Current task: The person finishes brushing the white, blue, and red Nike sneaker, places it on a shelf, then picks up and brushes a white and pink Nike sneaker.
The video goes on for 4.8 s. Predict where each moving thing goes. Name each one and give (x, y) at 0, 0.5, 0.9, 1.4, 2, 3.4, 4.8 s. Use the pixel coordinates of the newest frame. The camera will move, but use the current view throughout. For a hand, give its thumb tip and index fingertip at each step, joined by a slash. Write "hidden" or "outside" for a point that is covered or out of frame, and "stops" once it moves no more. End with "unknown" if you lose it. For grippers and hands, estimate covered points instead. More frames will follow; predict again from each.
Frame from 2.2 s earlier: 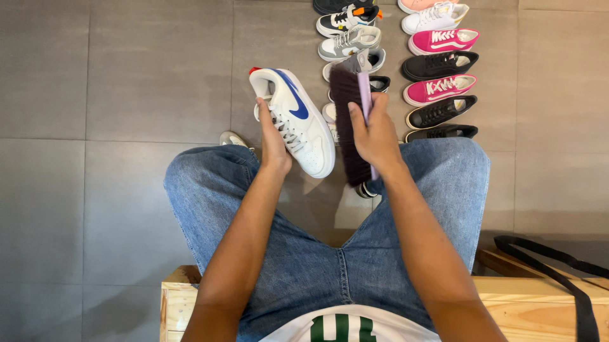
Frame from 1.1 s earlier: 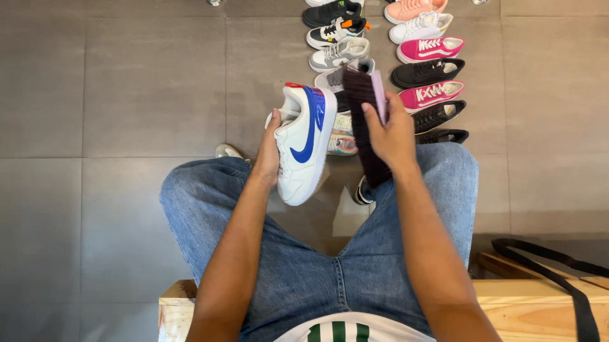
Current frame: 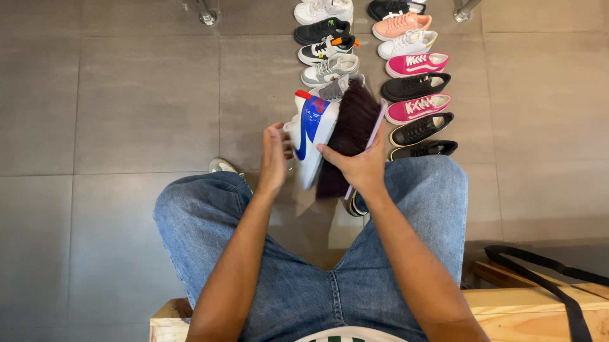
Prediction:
white Nike sneaker with blue swoosh and red tab: (310, 136) (285, 140) (296, 145) (297, 149) (286, 133) (290, 142) (332, 142)
lilac hand brush with dark bristles: (352, 140) (331, 152) (330, 166) (334, 147) (337, 137) (321, 152) (390, 132)
left hand: (272, 133)/(285, 128) (264, 147)/(279, 133) (311, 176)/(300, 123) (319, 188)/(292, 135) (288, 164)/(261, 121) (264, 133)/(275, 140) (300, 152)/(296, 145)
right hand: (320, 152)/(368, 109) (312, 156)/(328, 124) (330, 144)/(321, 135) (334, 144)/(333, 122) (348, 127)/(345, 107) (322, 143)/(330, 138) (408, 104)/(395, 111)

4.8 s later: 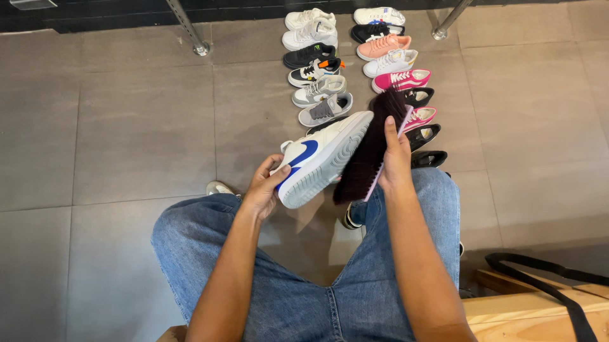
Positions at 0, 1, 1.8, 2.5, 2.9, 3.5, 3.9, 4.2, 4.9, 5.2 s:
white Nike sneaker with blue swoosh and red tab: (322, 160) (279, 138) (306, 140) (290, 138) (285, 135) (295, 129) (274, 156) (274, 154) (293, 141) (294, 147)
lilac hand brush with dark bristles: (375, 147) (317, 193) (288, 213) (287, 210) (340, 172) (335, 187) (341, 175) (346, 185) (361, 170) (360, 174)
left hand: (291, 171)/(288, 164) (274, 150)/(268, 150) (290, 164)/(287, 149) (285, 152)/(279, 149) (299, 167)/(264, 149) (304, 177)/(277, 140) (272, 162)/(258, 149) (256, 160)/(251, 144) (240, 146)/(239, 149) (247, 151)/(236, 149)
right hand: (389, 120)/(378, 127) (305, 192)/(312, 143) (298, 234)/(285, 201) (302, 230)/(280, 209) (332, 157)/(326, 166) (317, 187)/(323, 173) (320, 185)/(336, 158) (343, 156)/(334, 164) (340, 167)/(355, 147) (343, 166)/(353, 151)

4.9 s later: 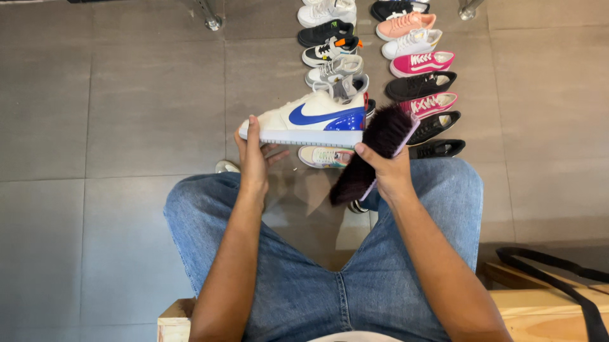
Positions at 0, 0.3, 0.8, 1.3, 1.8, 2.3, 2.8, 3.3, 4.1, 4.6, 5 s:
white Nike sneaker with blue swoosh and red tab: (306, 122) (307, 128) (311, 113) (319, 20) outside outside outside outside outside stops
lilac hand brush with dark bristles: (376, 155) (376, 160) (394, 147) (450, 83) outside outside outside outside outside outside (397, 17)
left hand: (252, 125)/(251, 128) (259, 129)/(247, 127) (256, 124)/(240, 116) (268, 96)/(208, 26) outside outside outside outside outside unknown
right hand: (355, 151)/(371, 131) (358, 150)/(369, 134) (370, 135)/(388, 118) (423, 54)/(452, 26) outside outside outside outside outside unknown

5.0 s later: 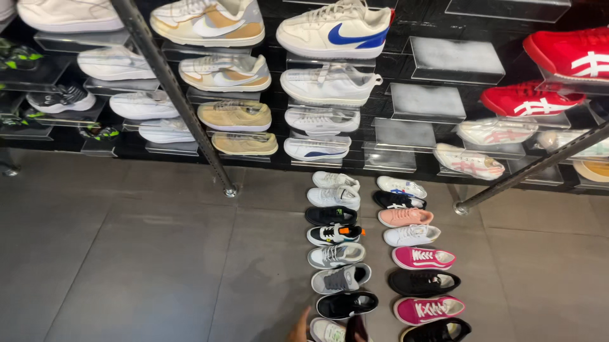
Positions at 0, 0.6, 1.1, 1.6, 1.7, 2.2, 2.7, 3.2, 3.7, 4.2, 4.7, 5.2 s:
lilac hand brush with dark bristles: (394, 260) (393, 340) outside outside outside outside outside outside outside outside outside outside
white, pink and pastel Nike sneaker: (317, 341) (317, 341) (317, 341) (317, 341) outside (310, 339) outside outside outside outside outside outside
left hand: (332, 331)/(309, 296) outside/(288, 332) outside outside/(280, 340) (301, 340)/(277, 334) (292, 324)/(282, 314) outside outside outside outside outside outside

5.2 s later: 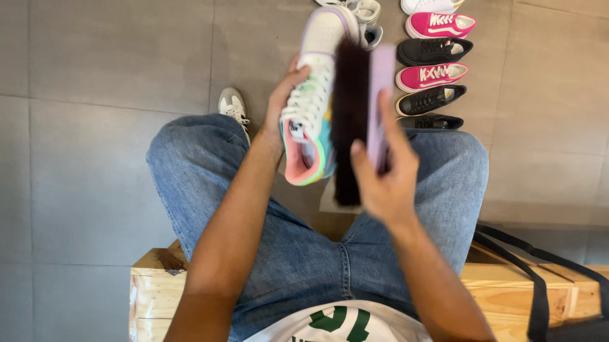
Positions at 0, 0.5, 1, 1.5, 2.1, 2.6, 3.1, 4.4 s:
lilac hand brush with dark bristles: (362, 119) (350, 130) (399, 51) (347, 169) (353, 74) (385, 38) (362, 107) (349, 107)
white, pink and pastel Nike sneaker: (312, 97) (313, 96) (324, 97) (307, 88) (298, 83) (331, 86) (316, 71) (314, 80)
left hand: (309, 74)/(316, 59) (308, 77)/(316, 50) (310, 75)/(295, 96) (290, 66)/(279, 89) (284, 55)/(277, 75) (323, 53)/(320, 65) (308, 45)/(332, 45) (304, 54)/(301, 71)
right hand: (358, 149)/(385, 103) (351, 163)/(367, 113) (398, 53)/(437, 4) (346, 199)/(371, 160) (350, 104)/(377, 47) (386, 18)/outside (358, 110)/(358, 95) (357, 87)/(363, 89)

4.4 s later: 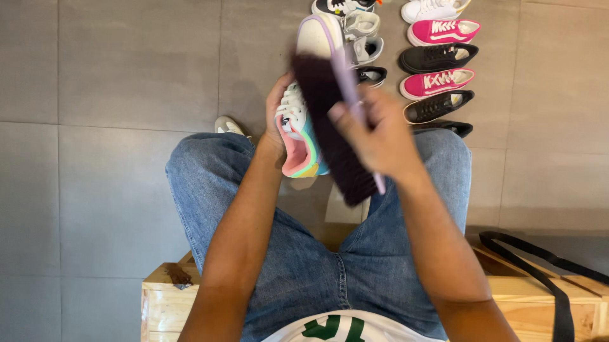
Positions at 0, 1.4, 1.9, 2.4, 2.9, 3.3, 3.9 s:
lilac hand brush with dark bristles: (338, 125) (350, 100) (359, 106) (389, 71) (393, 72) (376, 97) (355, 117)
white, pink and pastel Nike sneaker: (306, 100) (306, 113) (314, 122) (316, 122) (312, 121) (305, 110) (312, 108)
left hand: (295, 77)/(293, 92) (305, 85)/(295, 103) (325, 103)/(315, 68) (320, 105)/(322, 90) (313, 104)/(320, 84) (300, 88)/(301, 81) (287, 73)/(324, 78)
right hand: (345, 106)/(352, 108) (365, 80)/(363, 88) (356, 106)/(370, 96) (383, 69)/(402, 83) (385, 84)/(399, 78) (381, 74)/(372, 82) (361, 83)/(339, 99)

